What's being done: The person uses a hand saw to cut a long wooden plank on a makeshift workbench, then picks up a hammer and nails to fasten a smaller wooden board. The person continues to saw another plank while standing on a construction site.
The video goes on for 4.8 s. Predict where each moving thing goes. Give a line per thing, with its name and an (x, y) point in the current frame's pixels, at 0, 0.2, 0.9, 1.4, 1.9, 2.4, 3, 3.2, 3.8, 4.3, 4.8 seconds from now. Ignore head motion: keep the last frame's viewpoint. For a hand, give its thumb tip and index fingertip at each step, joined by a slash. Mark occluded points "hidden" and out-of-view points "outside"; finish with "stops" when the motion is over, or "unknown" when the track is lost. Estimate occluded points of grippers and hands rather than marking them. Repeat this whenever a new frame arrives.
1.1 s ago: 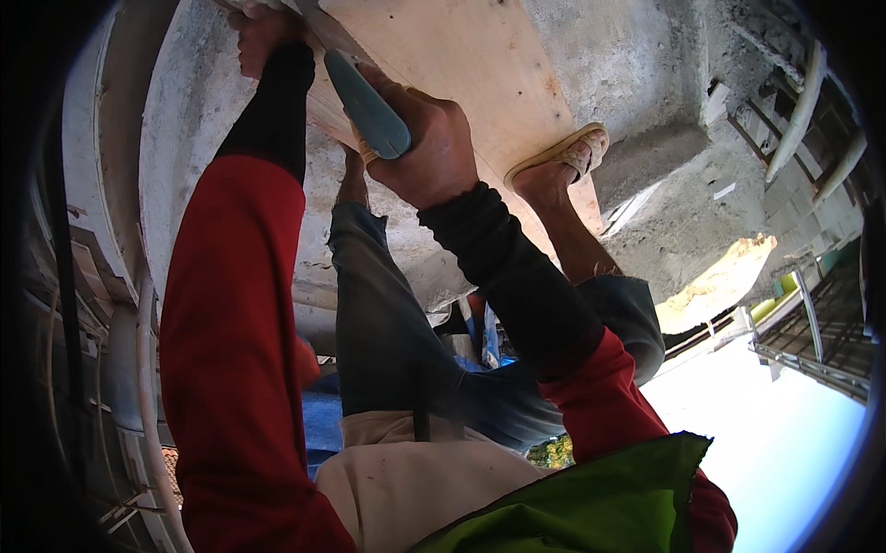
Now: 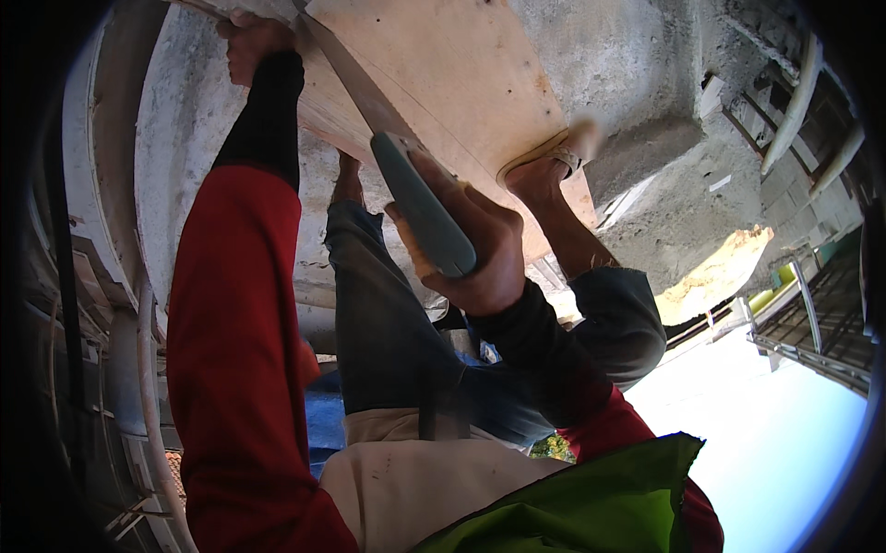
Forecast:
hand saw with blue-grey handle: (393, 147) (463, 223) (343, 76) (348, 82) (351, 69) (387, 99) (318, 63) (319, 61) (401, 135) (484, 228) (484, 232)
left hand: (243, 12)/(225, 28) (243, 14)/(225, 28) (239, 13)/(223, 29) (241, 12)/(224, 28) (241, 13)/(222, 28) (225, 12)/(214, 18) (232, 11)/(226, 33) stops
right hand: (404, 219)/(412, 164) (469, 296)/(481, 249) (364, 129)/(360, 74) (379, 149)/(376, 94) (368, 138)/(367, 79) (388, 176)/(395, 109) (324, 105)/(326, 71) (329, 100)/(329, 65) (433, 214)/(428, 144) (510, 317)/(519, 253) (506, 315)/(516, 258)

